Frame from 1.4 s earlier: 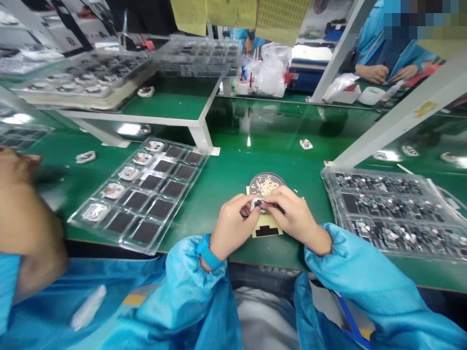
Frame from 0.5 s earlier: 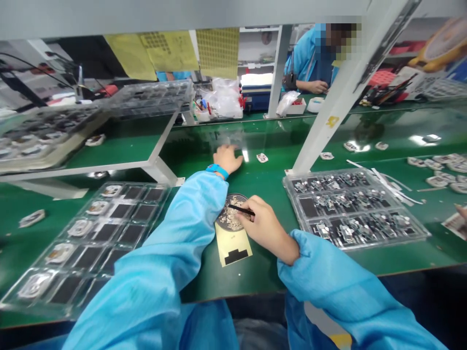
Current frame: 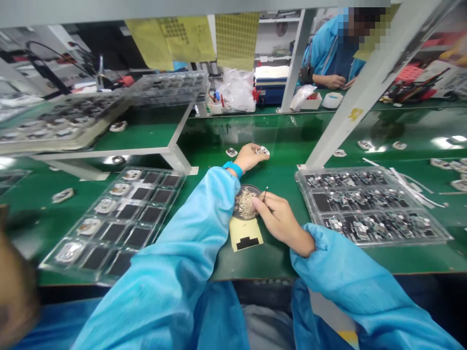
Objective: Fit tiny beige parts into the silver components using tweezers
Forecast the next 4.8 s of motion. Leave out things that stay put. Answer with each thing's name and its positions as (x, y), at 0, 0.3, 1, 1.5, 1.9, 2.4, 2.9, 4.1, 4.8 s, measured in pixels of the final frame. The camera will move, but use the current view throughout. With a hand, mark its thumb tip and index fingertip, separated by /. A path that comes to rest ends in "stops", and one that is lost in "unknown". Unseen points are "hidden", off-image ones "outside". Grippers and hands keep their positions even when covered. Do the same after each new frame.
black tweezers: (263, 198) (254, 217) (251, 218) (257, 213) (257, 215) (257, 218) (256, 217) (312, 169) (245, 217)
silver square component: (263, 152) (229, 188) (229, 229) (229, 229) (229, 229) (228, 228) (229, 228) (228, 233) (220, 226)
left hand: (268, 157)/(262, 151) (240, 198)/(235, 179) (232, 228)/(234, 220) (232, 227)/(235, 220) (231, 227)/(234, 220) (231, 227)/(234, 220) (229, 229)/(234, 219) (232, 230)/(229, 226) (217, 222)/(226, 214)
right hand: (254, 201)/(254, 215) (240, 225)/(247, 225) (237, 229)/(246, 225) (239, 223)/(244, 218) (238, 223)/(244, 219) (238, 226)/(242, 220) (238, 227)/(244, 223) (313, 181)/(317, 176) (228, 228)/(234, 229)

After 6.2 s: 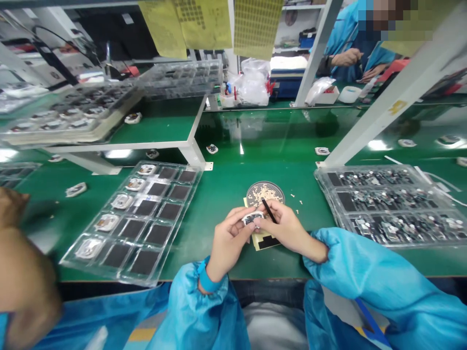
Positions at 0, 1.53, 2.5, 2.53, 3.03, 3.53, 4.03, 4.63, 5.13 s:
black tweezers: (269, 211) (272, 211) (281, 201) (282, 202) (293, 202) (283, 216) (280, 220) (288, 214) (293, 217)
silver square component: (252, 220) (288, 217) (238, 152) (237, 150) (230, 156) stops
silver square component: (146, 169) (146, 169) (146, 169) (146, 169) (179, 187) (215, 207) (254, 228) stops
small circuit board module: (252, 218) (287, 216) (237, 151) (237, 149) (230, 155) stops
right hand: (254, 223)/(256, 213) (265, 216)/(265, 209) (273, 203)/(269, 201) (274, 203)/(271, 203) (289, 198)/(284, 205) (275, 224)/(275, 218) (273, 227)/(273, 224) (278, 223)/(276, 219) (279, 225)/(278, 220)

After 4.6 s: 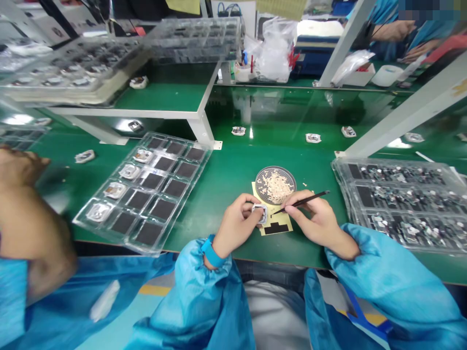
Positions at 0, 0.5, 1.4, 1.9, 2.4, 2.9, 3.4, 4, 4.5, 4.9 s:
black tweezers: (299, 202) (306, 205) (300, 215) (299, 219) (299, 231) (297, 233) (296, 233) (297, 234) (301, 233) (301, 237)
right hand: (287, 210)/(286, 206) (288, 212)/(289, 207) (284, 219)/(281, 216) (284, 222)/(279, 219) (282, 228)/(275, 225) stops

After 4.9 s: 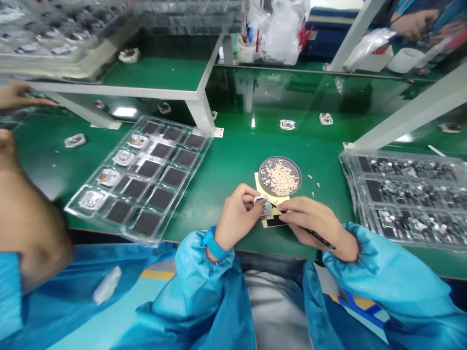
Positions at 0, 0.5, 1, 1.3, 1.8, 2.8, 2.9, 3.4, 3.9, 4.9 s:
black tweezers: (308, 230) (303, 235) (302, 234) (302, 234) (302, 233) (307, 218) (306, 218) (308, 210) (311, 205) (374, 174)
silver square component: (263, 205) (263, 204) (263, 204) (263, 204) (263, 204) (264, 205) (263, 205) (263, 205) (266, 206) (274, 201)
left hand: (266, 201)/(258, 199) (266, 201)/(259, 199) (266, 201)/(259, 198) (266, 201)/(258, 199) (265, 201)/(258, 199) (265, 201)/(259, 198) (265, 202)/(258, 199) (265, 202)/(258, 199) (265, 200)/(259, 197) (284, 197)/(277, 192)
right hand: (288, 222)/(281, 219) (282, 219)/(277, 215) (282, 219)/(275, 217) (282, 219)/(275, 217) (282, 220)/(274, 218) (287, 218)/(282, 212) (287, 217)/(282, 212) (287, 213)/(285, 209) (290, 210)/(286, 205) (352, 176)/(360, 174)

